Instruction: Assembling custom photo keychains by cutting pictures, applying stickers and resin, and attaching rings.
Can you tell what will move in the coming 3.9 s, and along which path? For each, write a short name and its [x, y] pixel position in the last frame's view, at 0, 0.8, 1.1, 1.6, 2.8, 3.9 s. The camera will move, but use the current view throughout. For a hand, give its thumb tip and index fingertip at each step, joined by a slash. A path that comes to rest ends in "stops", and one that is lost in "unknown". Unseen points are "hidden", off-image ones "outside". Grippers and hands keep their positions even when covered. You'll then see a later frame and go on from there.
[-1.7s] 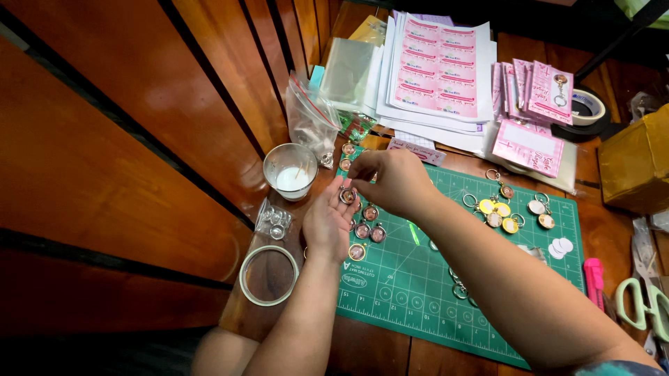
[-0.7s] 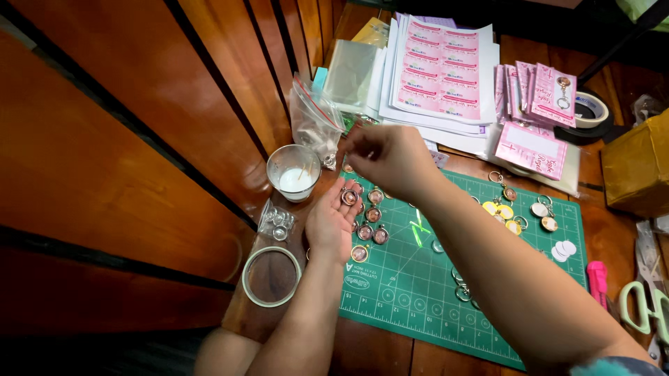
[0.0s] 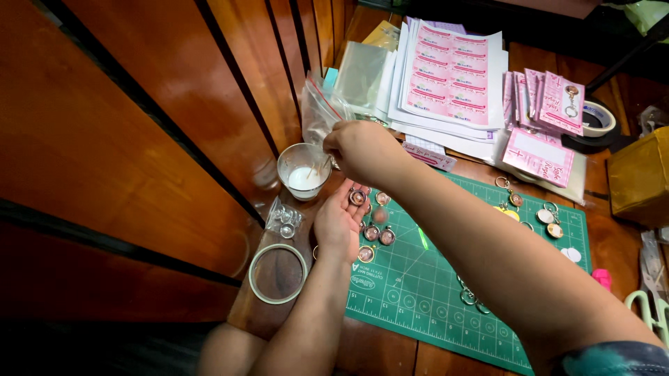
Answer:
thin wooden toothpick: [324, 165] [310, 172] [307, 173] [308, 177] [355, 182] [355, 187]
right hand: [337, 154]/[332, 154] [311, 151]/[305, 148] [306, 147]/[297, 141] [299, 152]/[296, 151] [361, 175]/[359, 168] [362, 179]/[360, 173]

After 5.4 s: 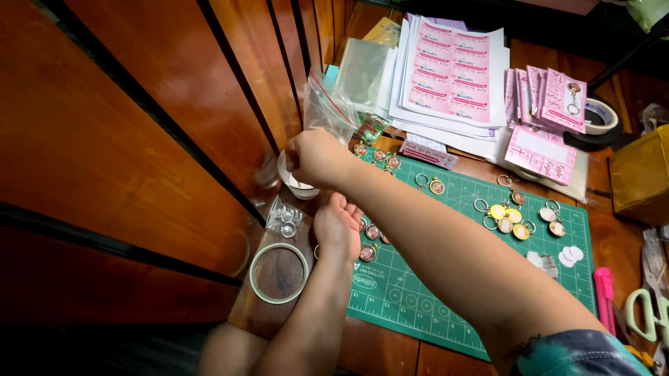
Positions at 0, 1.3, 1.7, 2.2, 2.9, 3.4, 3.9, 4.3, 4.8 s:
silver photo keychain: hidden [354, 196] [353, 196] [354, 198] [354, 197] [364, 200] [408, 214] [440, 218] [459, 232]
thin wooden toothpick: hidden [357, 185] [356, 186] [351, 174] [319, 165] hidden hidden hidden hidden
clear round dome cover: [444, 248] [444, 248] [444, 248] [444, 248] [444, 248] [444, 248] [444, 248] [466, 248] [496, 248]
left hand: [340, 199]/[346, 188] [337, 193]/[345, 179] [338, 192]/[345, 180] [339, 191]/[346, 180] [338, 190]/[346, 179] [351, 191]/[358, 180] [391, 200]/[402, 185] [426, 206]/[436, 194] [448, 219]/[454, 211]
right hand: [296, 172]/[291, 170] [364, 187]/[362, 182] [363, 188]/[361, 183] [355, 166]/[352, 160] [331, 158]/[324, 150] [504, 234]/[512, 240] [469, 248]/[464, 236] [445, 259]/[438, 253] [495, 255]/[503, 244]

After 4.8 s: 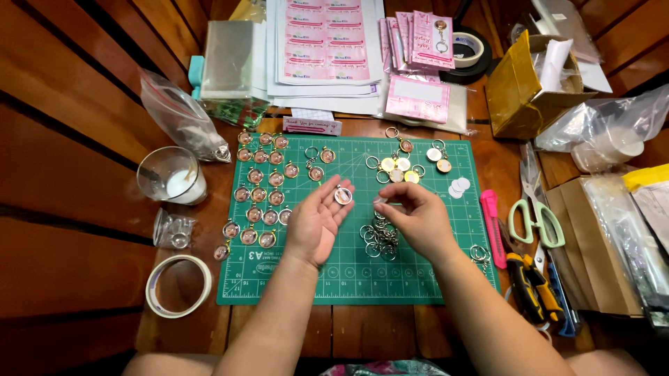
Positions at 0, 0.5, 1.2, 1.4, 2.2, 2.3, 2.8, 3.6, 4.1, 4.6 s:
silver photo keychain: [343, 195] [349, 203] [349, 203] [348, 203] [347, 205] [347, 204] [348, 205] [348, 208] [342, 222] [299, 238]
clear round dome cover: [379, 201] [350, 202] [349, 203] [349, 203] [348, 205] [347, 204] hidden hidden hidden hidden
left hand: [326, 187]/[337, 176] [336, 196]/[346, 182] [335, 197]/[345, 183] [336, 196]/[345, 182] [334, 196]/[344, 183] [334, 196]/[344, 183] [336, 199]/[344, 184] [338, 199]/[346, 184] [319, 191]/[328, 177] [296, 209]/[304, 197]
right hand: [377, 208]/[382, 196] [346, 213]/[356, 197] [344, 214]/[353, 192] [343, 214]/[353, 192] [341, 216]/[350, 191] [341, 217]/[350, 191] [349, 219]/[356, 191] [349, 217]/[353, 200] [340, 228]/[346, 217] [297, 246]/[303, 233]

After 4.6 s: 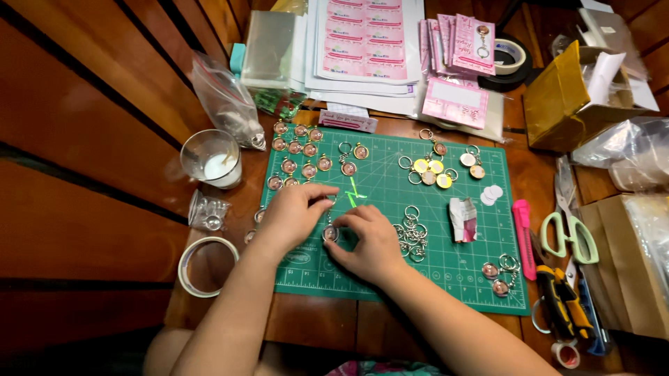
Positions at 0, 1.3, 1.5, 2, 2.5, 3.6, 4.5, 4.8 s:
silver photo keychain: [330, 233] [381, 258] [403, 258] [378, 175] [375, 165] stops
left hand: [330, 203]/[339, 192] [381, 222]/[386, 218] [395, 223]/[400, 220] [376, 138]/[381, 139] [378, 134]/[383, 136] [397, 239]/[390, 241] [391, 240]/[382, 250] [392, 238]/[382, 248]
right hand: [328, 240]/[336, 228] [381, 264]/[388, 254] [402, 265]/[410, 252] [378, 177]/[386, 174] [372, 170]/[382, 164] [464, 287]/[461, 288] [458, 286]/[461, 296] [455, 285]/[461, 295]

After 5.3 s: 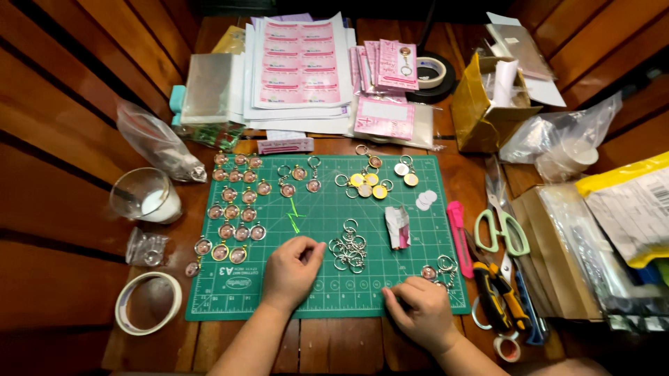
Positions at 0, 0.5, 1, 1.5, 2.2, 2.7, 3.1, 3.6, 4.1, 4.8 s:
gold round photo pendant: [255, 162] [255, 162] [255, 162] [255, 162] [255, 162] [255, 162] [255, 162] [260, 168] [266, 175] [292, 215]
left hand: [323, 247]/[319, 258] [321, 245]/[317, 258] [312, 240]/[311, 258] [311, 245]/[313, 251] [234, 233]/[239, 228] [208, 188]/[214, 185] [244, 160]/[244, 154] [256, 166]/[254, 149] [275, 180]/[270, 176] [280, 212]/[296, 203]
right hand: [384, 290]/[392, 298] [384, 293]/[393, 303] [386, 294]/[395, 303] [407, 275]/[400, 269] [381, 265]/[378, 260] [372, 301]/[370, 293] [369, 302]/[367, 297] stops

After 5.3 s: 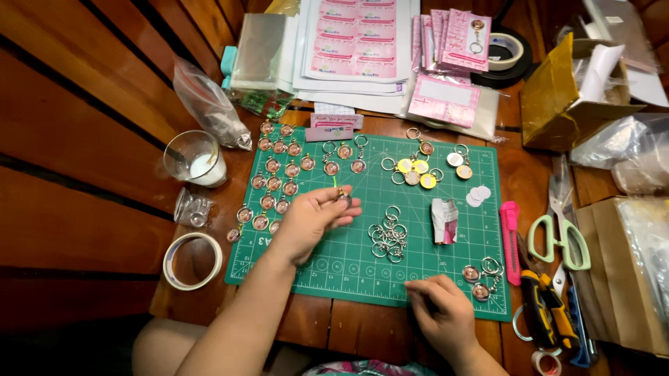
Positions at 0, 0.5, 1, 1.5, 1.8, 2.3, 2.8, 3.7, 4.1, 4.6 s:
gold round photo pendant: [344, 201] [346, 216] stops
left hand: [346, 205]/[350, 190] [355, 219]/[352, 207] [445, 233]/[448, 226] [445, 241]/[435, 225] [440, 241]/[429, 230] [440, 237]/[429, 229] [442, 240]/[433, 225] [391, 242]/[394, 236] [404, 261]/[398, 254] [417, 232]/[416, 221]
right hand: [411, 292]/[406, 287] [453, 224]/[451, 215] [449, 226]/[447, 214] [453, 229]/[446, 217] [443, 233]/[439, 211] [438, 231]/[440, 222] [450, 219]/[451, 212] [453, 239]/[461, 233] [453, 240]/[455, 232] [441, 245]/[442, 238]

